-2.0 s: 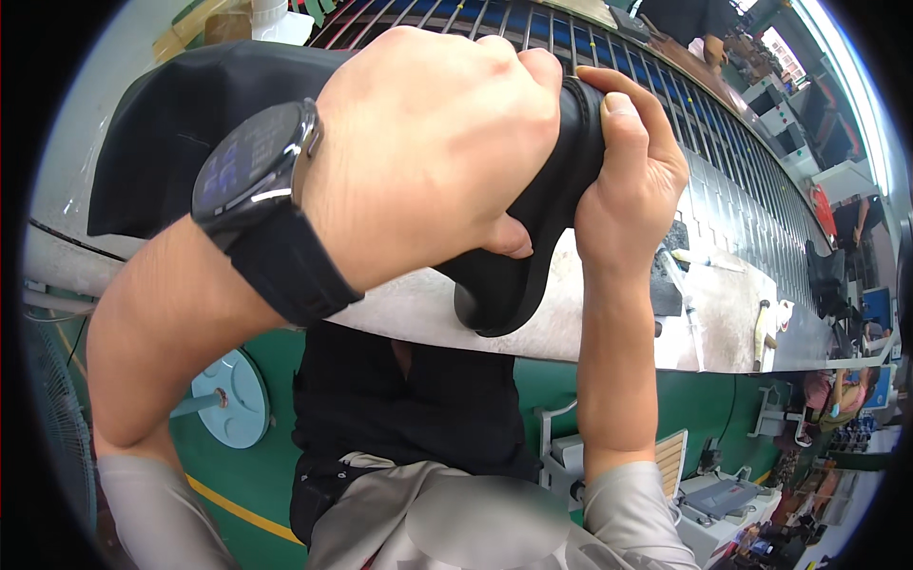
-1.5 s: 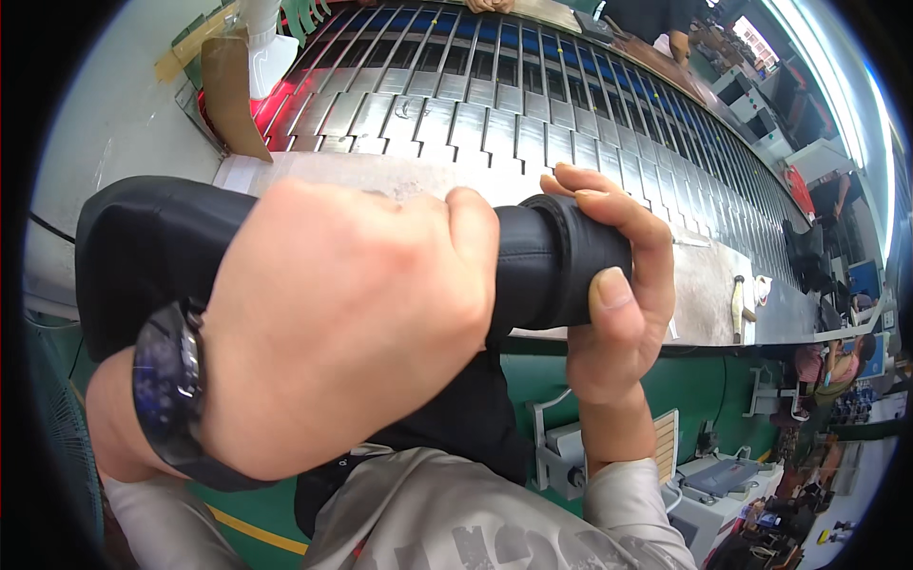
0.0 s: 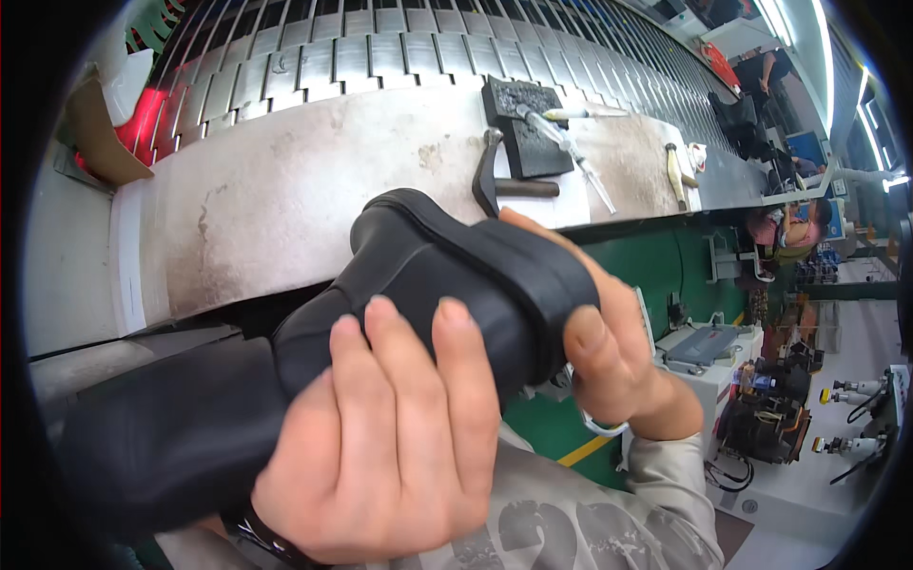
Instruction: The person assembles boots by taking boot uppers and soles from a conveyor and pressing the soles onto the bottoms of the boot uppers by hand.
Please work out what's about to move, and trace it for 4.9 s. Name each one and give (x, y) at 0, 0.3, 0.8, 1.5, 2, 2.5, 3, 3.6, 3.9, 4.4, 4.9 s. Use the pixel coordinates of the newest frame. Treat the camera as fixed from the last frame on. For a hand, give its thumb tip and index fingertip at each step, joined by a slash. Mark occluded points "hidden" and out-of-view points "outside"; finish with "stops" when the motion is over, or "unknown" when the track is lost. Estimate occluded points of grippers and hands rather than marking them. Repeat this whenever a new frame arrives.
black tall boot with sole: (335, 349) (353, 382) (360, 391) (328, 368) (265, 243) (280, 232) (256, 231) (273, 232) (276, 231) (281, 227) (280, 224)
left hand: (440, 352)/(435, 302) (465, 382)/(454, 365) (478, 387)/(471, 367) (409, 393)/(428, 358) (329, 233)/(310, 178) (349, 217)/(323, 159) (363, 324)/(297, 247) (368, 308)/(309, 250) (364, 304)/(317, 253) (361, 318)/(345, 261) (354, 318)/(349, 263)
right hand: (570, 318)/(514, 220) (584, 378)/(534, 255) (570, 371)/(538, 250) (496, 354)/(489, 280) (377, 201)/(383, 173) (409, 202)/(410, 183) (396, 302)/(364, 253) (397, 287)/(343, 264) (401, 274)/(341, 243) (407, 251)/(377, 208) (416, 243)/(384, 222)

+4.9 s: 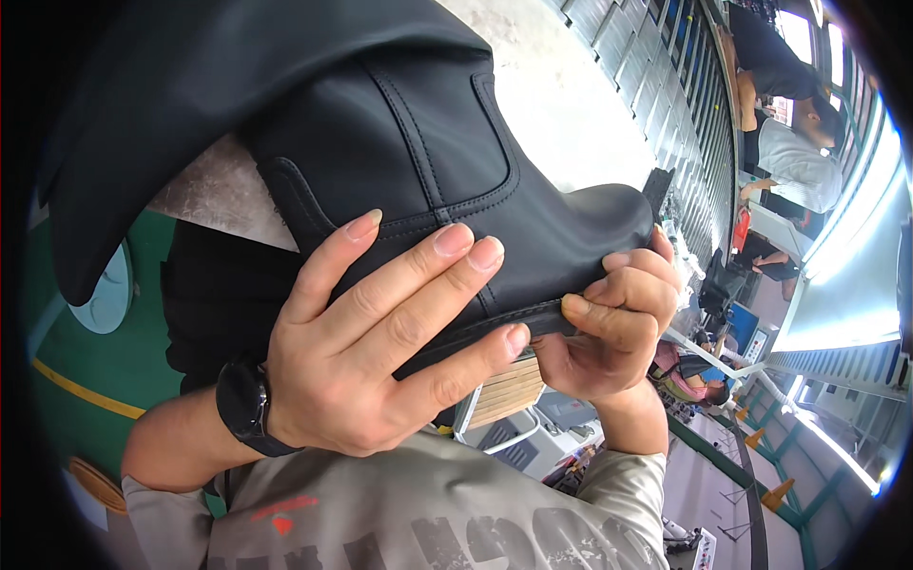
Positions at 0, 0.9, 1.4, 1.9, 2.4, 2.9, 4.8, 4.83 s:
black tall boot with sole: (371, 128) (361, 119) (356, 123) (351, 119) (327, 114) (365, 116) (295, 516) (294, 516)
left hand: (430, 373)/(496, 329) (423, 374)/(499, 325) (446, 383)/(488, 315) (513, 319)/(556, 179) (538, 301)/(548, 174) (344, 367)/(316, 265) (247, 484)/(282, 507) (251, 490)/(285, 498)
right hand: (542, 315)/(565, 304) (546, 339)/(659, 231) (538, 336)/(605, 205) (753, 272)/(644, 172) (677, 158)/(633, 159) (676, 187)/(621, 166) (610, 432)/(550, 388) (612, 431)/(550, 388)

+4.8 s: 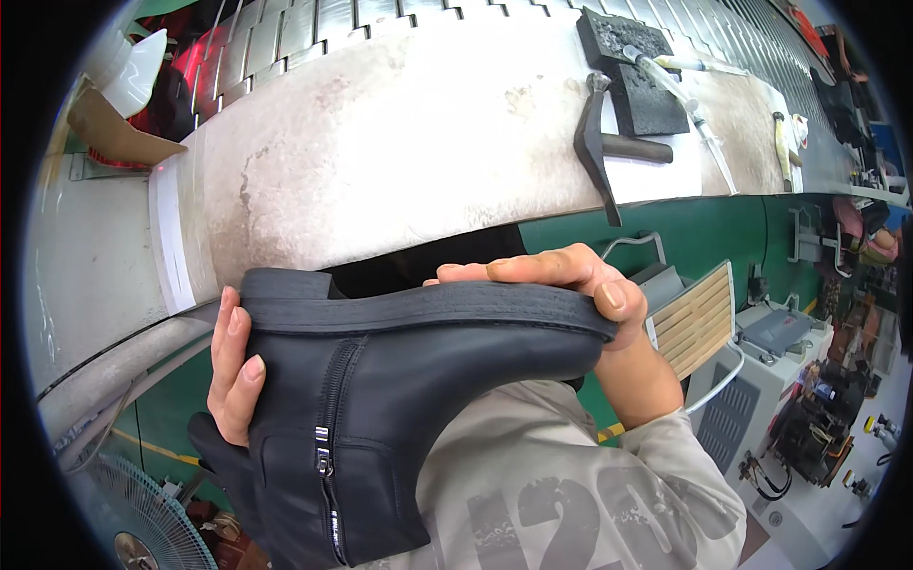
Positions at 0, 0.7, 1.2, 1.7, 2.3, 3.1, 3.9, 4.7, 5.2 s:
black tall boot with sole: (349, 442) (351, 423) (189, 271) outside outside outside outside outside outside
left hand: (288, 391)/(259, 353) (294, 366)/(270, 325) (177, 221)/(184, 161) outside outside (308, 103)/(292, 75) (318, 105)/(298, 77) (271, 106)/(243, 82) outside
right hand: (621, 300)/(475, 270) (476, 341)/(462, 234) (439, 133)/(448, 96) (427, 137)/(447, 94) (418, 145)/(430, 114) (446, 141)/(449, 132) outside (387, 33)/(407, 17) (457, 164)/(472, 118)

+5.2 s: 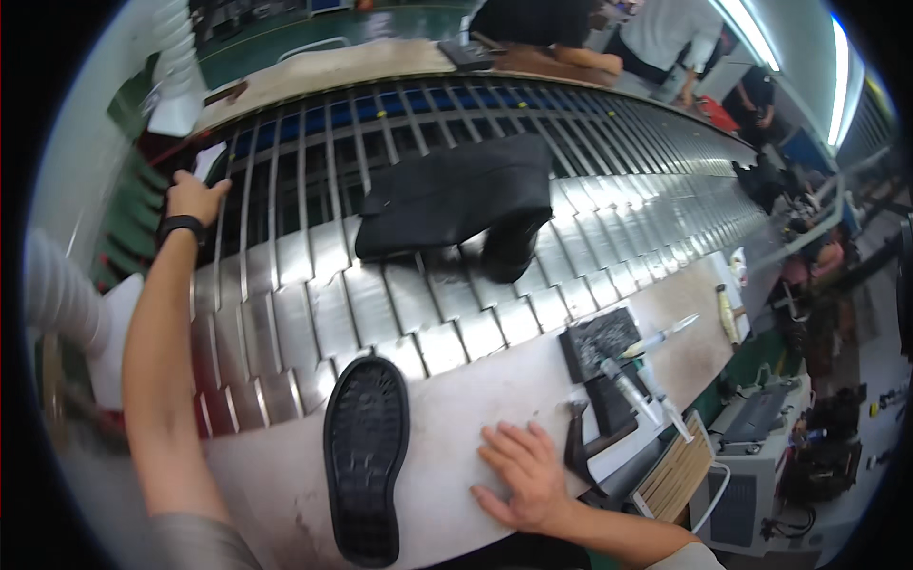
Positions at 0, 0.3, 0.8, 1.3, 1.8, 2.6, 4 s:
black rubber sole: (365, 459) (365, 459) (365, 459) (365, 459) (365, 459) (365, 459) outside
black tall boot upper: (197, 178) (195, 173) (163, 194) (498, 560) (524, 545) outside (585, 516)
left hand: (218, 184)/(178, 178) (212, 198)/(190, 187) (182, 268)/(120, 249) outside outside/(446, 551) outside/(483, 536) outside/(441, 556)
right hand: (480, 486)/(486, 451) (475, 487)/(481, 454) (475, 478)/(481, 448) outside (597, 534)/(555, 526) (569, 529)/(524, 528) (547, 533)/(528, 541)

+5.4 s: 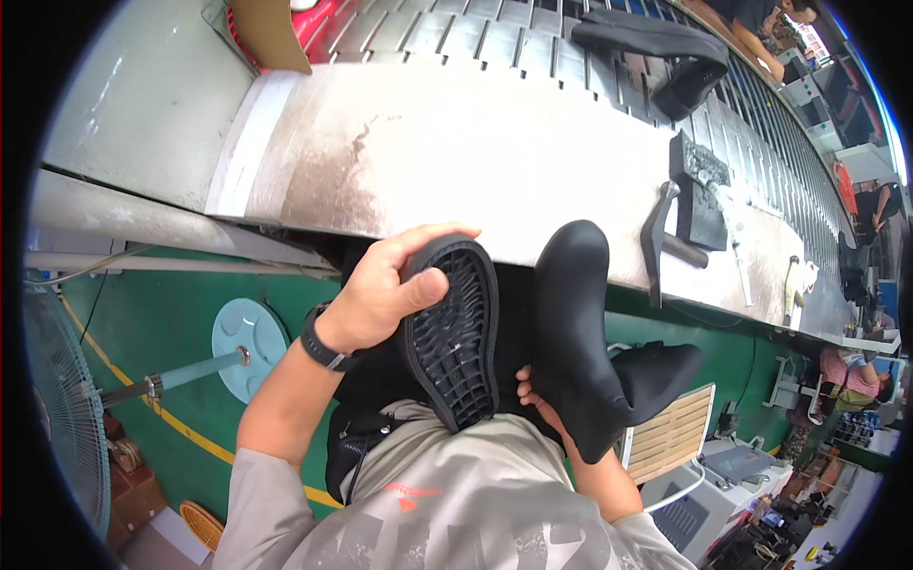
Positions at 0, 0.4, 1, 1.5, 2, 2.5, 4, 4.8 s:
black rubber sole: (454, 335) (330, 84) (387, 198) (384, 221) (442, 321) (448, 340) (433, 313) (442, 301)
black tall boot upper: (592, 378) (580, 377) (554, 368) (555, 361) (561, 353) (578, 367) (547, 433) (548, 412)
right hand: (544, 371)/(528, 365) (543, 369)/(527, 362) (554, 344)/(512, 352) (540, 347)/(511, 351) (534, 355)/(514, 349) (544, 368)/(520, 358) (524, 402)/(498, 408) (488, 395)/(471, 399)

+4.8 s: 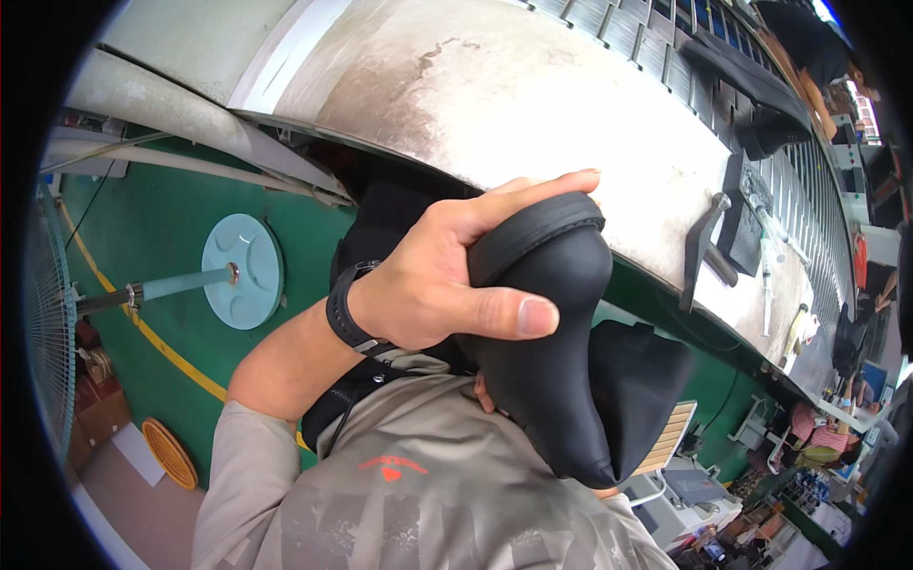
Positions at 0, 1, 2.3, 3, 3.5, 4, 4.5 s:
black rubber sole: (496, 249) (493, 244) (492, 236) (480, 242) (456, 261) (491, 251) (518, 268)
black tall boot upper: (573, 392) (571, 367) (567, 372) (563, 365) (558, 367) (582, 352) (590, 363)
left hand: (552, 334)/(576, 179) (544, 233)/(560, 193) (528, 261)/(533, 186) (520, 261)/(516, 214) (550, 141)/(524, 175) (547, 98)/(594, 108) (574, 294)/(568, 167)
right hand: (517, 361)/(494, 362) (509, 342)/(494, 344) (518, 333)/(493, 341) (518, 331)/(489, 343) (518, 326)/(484, 342) (534, 362)/(491, 386) (554, 359)/(495, 395)

